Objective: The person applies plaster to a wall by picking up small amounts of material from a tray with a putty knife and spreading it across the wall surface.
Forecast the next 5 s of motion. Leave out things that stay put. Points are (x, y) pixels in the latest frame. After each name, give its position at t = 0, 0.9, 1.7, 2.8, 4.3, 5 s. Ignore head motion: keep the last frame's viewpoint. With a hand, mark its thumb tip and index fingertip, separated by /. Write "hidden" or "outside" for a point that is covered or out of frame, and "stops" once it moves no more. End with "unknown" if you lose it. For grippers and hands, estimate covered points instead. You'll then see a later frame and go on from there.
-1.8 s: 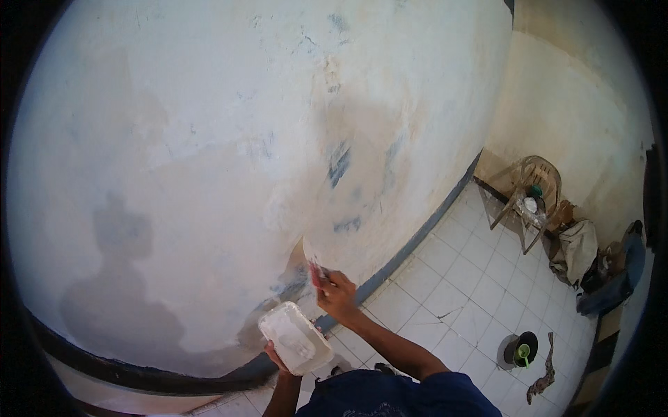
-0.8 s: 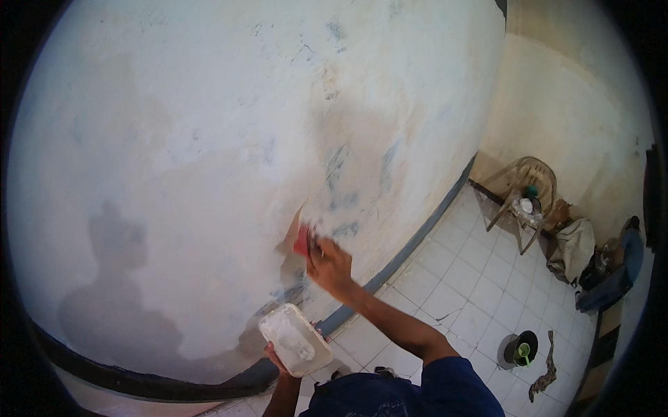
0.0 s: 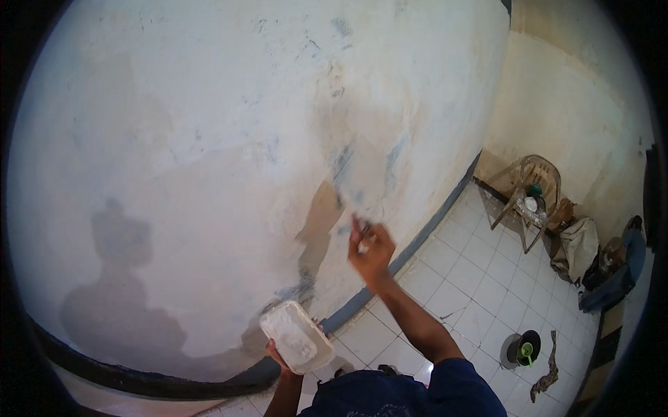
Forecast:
red putty knife: (356, 220) (309, 254) (367, 221) (321, 279) (403, 168) (345, 183)
right hand: (358, 231)/(356, 220) (325, 265)/(326, 264) (362, 232)/(363, 227) (333, 287)/(332, 280) (395, 180)/(396, 177) (342, 213)/(342, 202)

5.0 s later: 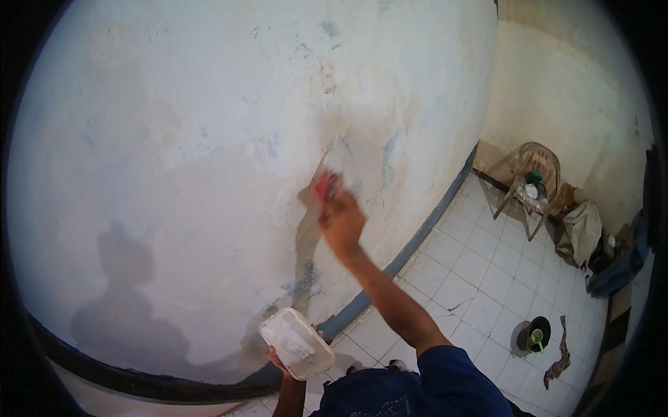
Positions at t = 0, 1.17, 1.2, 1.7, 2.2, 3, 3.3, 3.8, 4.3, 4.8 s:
red putty knife: (328, 181) (355, 166) (354, 153) (353, 226) (367, 220) (368, 220) (338, 267) (330, 268) (345, 249) (355, 227)
right hand: (327, 213)/(326, 201) (360, 190)/(360, 184) (361, 184)/(361, 178) (359, 242)/(359, 234) (367, 239)/(369, 234) (362, 240)/(365, 229) (346, 278)/(345, 268) (334, 282)/(332, 270) (344, 266)/(347, 254) (355, 247)/(355, 233)

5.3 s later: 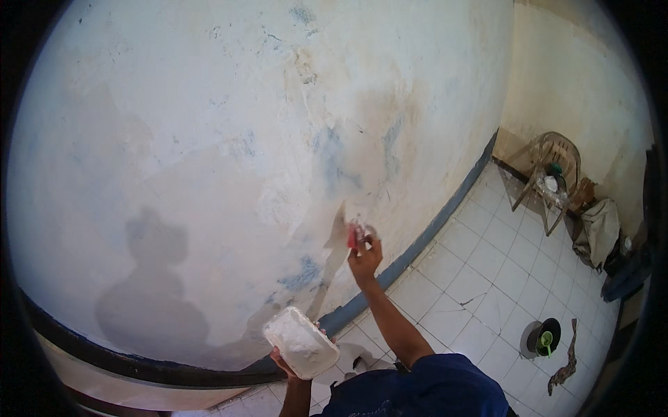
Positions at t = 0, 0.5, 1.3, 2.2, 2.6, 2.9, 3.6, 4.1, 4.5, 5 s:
white plastic plaster tray: (301, 342) (312, 339) (372, 316) (381, 320) (384, 320) (385, 319) (381, 318) (388, 314) (386, 309) (386, 309)
red putty knife: (354, 229) (373, 277) (402, 302) (392, 312) (385, 308) (390, 304) (395, 301) (381, 303) (399, 298) (390, 294)
left hand: (271, 348)/(296, 322) (284, 345)/(300, 323) (350, 320)/(367, 302) (357, 320)/(377, 303) (360, 322)/(379, 305) (360, 319)/(382, 303) (358, 319)/(377, 300) (364, 314)/(385, 299) (363, 310)/(382, 292) (367, 311)/(385, 293)
right hand: (355, 252)/(353, 240) (378, 291)/(376, 282) (404, 302)/(405, 295) (394, 312)/(397, 297) (385, 309)/(387, 292) (392, 306)/(395, 291) (398, 302)/(401, 283) (387, 310)/(387, 291) (401, 297)/(403, 282) (394, 300)/(395, 282)

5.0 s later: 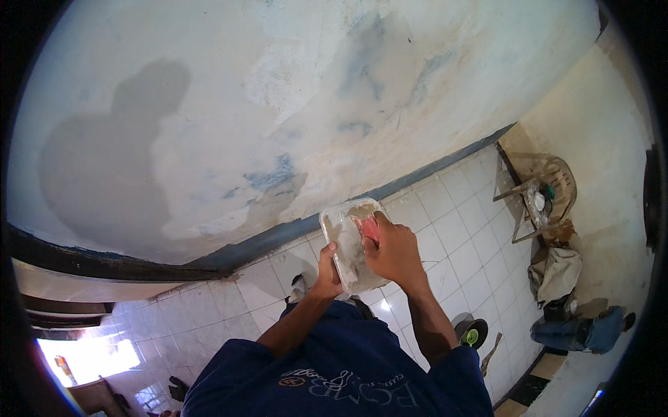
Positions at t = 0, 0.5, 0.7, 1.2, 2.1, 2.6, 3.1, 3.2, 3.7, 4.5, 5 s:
white plastic plaster tray: (354, 246) (352, 246) (355, 243) (357, 244) (358, 244) (357, 244) (357, 241) (355, 242) (350, 236) (260, 273) (205, 269)
red putty knife: (366, 234) (381, 234) (374, 228) (363, 231) (356, 233) (375, 231) (365, 241) (364, 246) (364, 254) (314, 199) (277, 188)
left hand: (333, 242)/(357, 227) (330, 239)/(355, 220) (333, 238)/(356, 220) (335, 238)/(361, 225) (336, 236)/(360, 225) (333, 239)/(362, 222) (330, 235)/(359, 224) (329, 235)/(356, 224) (327, 232)/(352, 219) (228, 276)/(247, 255) (176, 271)/(203, 246)
right hand: (368, 241)/(376, 221) (386, 236)/(395, 218) (375, 240)/(381, 227) (369, 240)/(373, 216) (363, 244)/(364, 226) (377, 232)/(382, 217) (368, 239)/(368, 221) (367, 240)/(367, 225) (366, 247)/(360, 238) (316, 210)/(317, 207) (264, 199)/(271, 191)

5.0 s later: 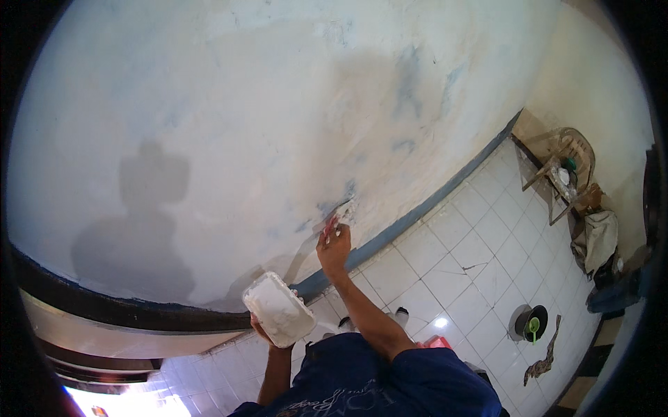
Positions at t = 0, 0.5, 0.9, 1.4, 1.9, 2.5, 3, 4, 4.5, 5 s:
white plastic plaster tray: (279, 310) (284, 306) (286, 309) (316, 288) (339, 285) (342, 285) (320, 307) (286, 316) (279, 314) (279, 319)
red putty knife: (336, 220) (352, 235) (333, 235) (362, 272) (369, 269) (375, 256) (376, 227) (374, 219) (353, 228) (369, 231)
left hand: (249, 316)/(273, 288) (255, 309)/(281, 283) (257, 313)/(282, 287) (292, 291)/(308, 273) (318, 288)/(331, 266) (329, 294)/(337, 270) (299, 313)/(314, 290) (263, 321)/(280, 296) (256, 322)/(276, 291) (255, 325)/(278, 297)
right hand: (325, 232)/(330, 224) (350, 247)/(349, 232) (336, 252)/(334, 245) (370, 263)/(369, 263) (372, 259)/(373, 259) (378, 248)/(379, 248) (379, 228)/(380, 225) (368, 228)/(374, 219) (354, 243)/(354, 236) (373, 227)/(371, 230)

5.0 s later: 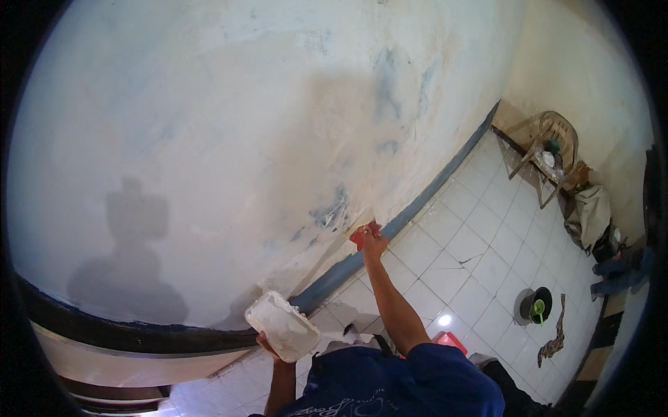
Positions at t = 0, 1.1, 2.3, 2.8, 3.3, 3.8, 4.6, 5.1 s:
red putty knife: (363, 231) (334, 225) (320, 265) (325, 255) (332, 241) (365, 220) (317, 267) (318, 257)
right hand: (366, 227)/(365, 230) (334, 232)/(335, 228) (324, 270)/(321, 262) (327, 264)/(329, 255) (330, 251)/(331, 247) (360, 230)/(362, 222) (321, 275)/(319, 269) (319, 264)/(316, 253)

